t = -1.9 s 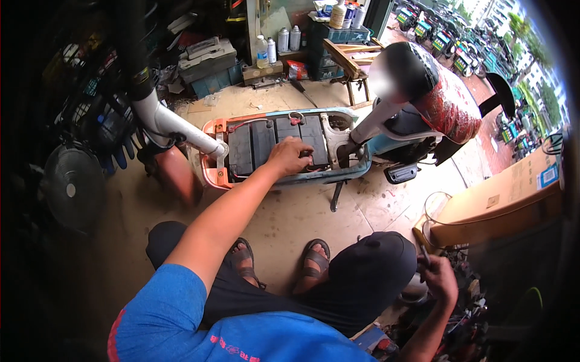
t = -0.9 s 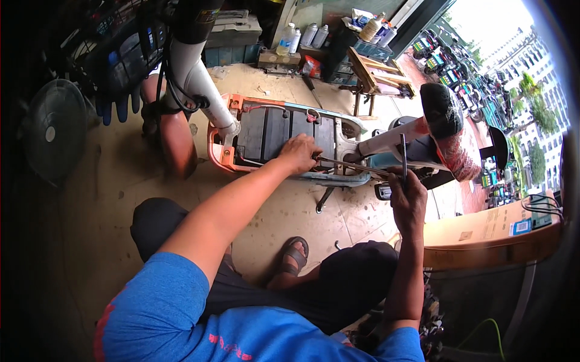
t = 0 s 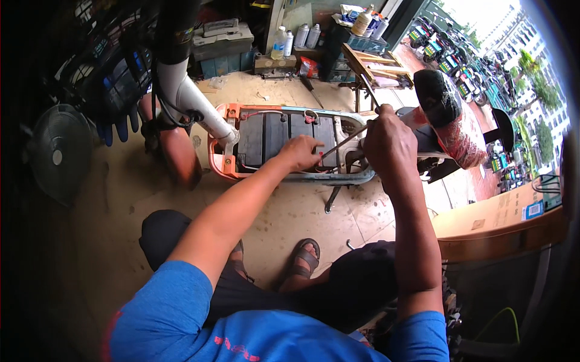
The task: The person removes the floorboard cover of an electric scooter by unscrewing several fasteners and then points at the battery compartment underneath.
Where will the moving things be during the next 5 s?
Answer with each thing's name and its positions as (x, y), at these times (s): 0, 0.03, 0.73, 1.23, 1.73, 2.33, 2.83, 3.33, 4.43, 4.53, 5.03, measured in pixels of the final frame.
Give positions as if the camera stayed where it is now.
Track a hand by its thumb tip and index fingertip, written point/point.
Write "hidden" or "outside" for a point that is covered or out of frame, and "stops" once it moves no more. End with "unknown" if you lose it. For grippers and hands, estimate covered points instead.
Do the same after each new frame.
metal T-handle wrench: (359, 131) (358, 131) (347, 133) (365, 116) (343, 133) (345, 117) (350, 117) (351, 121) (345, 134) (345, 134) (372, 135)
left hand: (320, 154)/(321, 145) (322, 146)/(322, 138) (352, 86)/(333, 93) (362, 160)/(336, 152) (339, 143)/(346, 127) (336, 139)/(338, 135) (342, 143)/(342, 136) (337, 140)/(333, 136) (320, 161)/(319, 154) (319, 162)/(319, 155) (321, 156)/(321, 153)
right hand: (376, 123)/(380, 122) (375, 124)/(379, 122) (357, 114)/(368, 115) (360, 89)/(332, 83) (348, 115)/(339, 104) (339, 129)/(342, 109) (340, 125)/(346, 122) (344, 126)/(344, 120) (360, 122)/(359, 123) (362, 121)/(360, 124) (380, 119)/(381, 126)

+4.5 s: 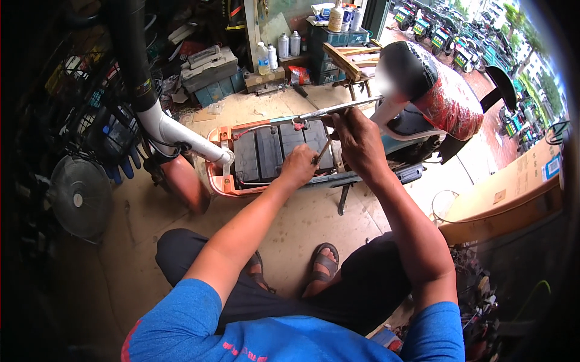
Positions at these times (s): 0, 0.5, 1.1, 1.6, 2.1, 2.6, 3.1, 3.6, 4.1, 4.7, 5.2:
metal T-handle wrench: (332, 133) (344, 128) (345, 130) (331, 123) (346, 119) (367, 140) (344, 123) (324, 131) (327, 137) (329, 135) (332, 138)
left hand: (317, 166)/(316, 159) (318, 159)/(318, 156) (324, 161)/(324, 163) (304, 147)/(301, 135) (312, 226)/(314, 221) (340, 235)/(340, 235) (335, 244)/(338, 242) (277, 200)/(281, 202) (237, 172)/(236, 170) (236, 176)/(236, 175) (238, 179)/(239, 179)
right hand: (336, 117)/(337, 119) (347, 110)/(352, 116) (349, 111)/(345, 109) (359, 89)/(338, 103) (360, 89)/(338, 95) (362, 122)/(340, 135) (373, 117)/(351, 121) (341, 108)/(323, 115) (343, 114)/(328, 121) (344, 115)/(330, 121) (344, 120)/(330, 124)

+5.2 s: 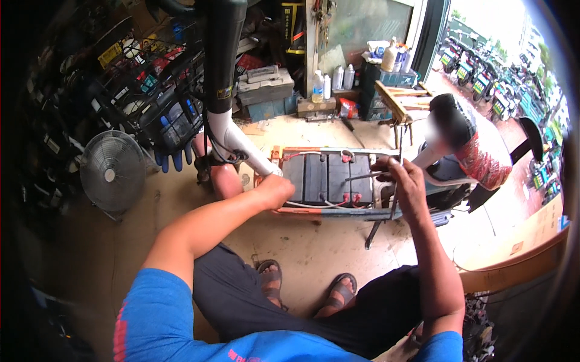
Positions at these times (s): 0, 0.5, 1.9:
left hand: (280, 197)/(281, 197) (277, 199)/(278, 195) (287, 187)/(288, 179)

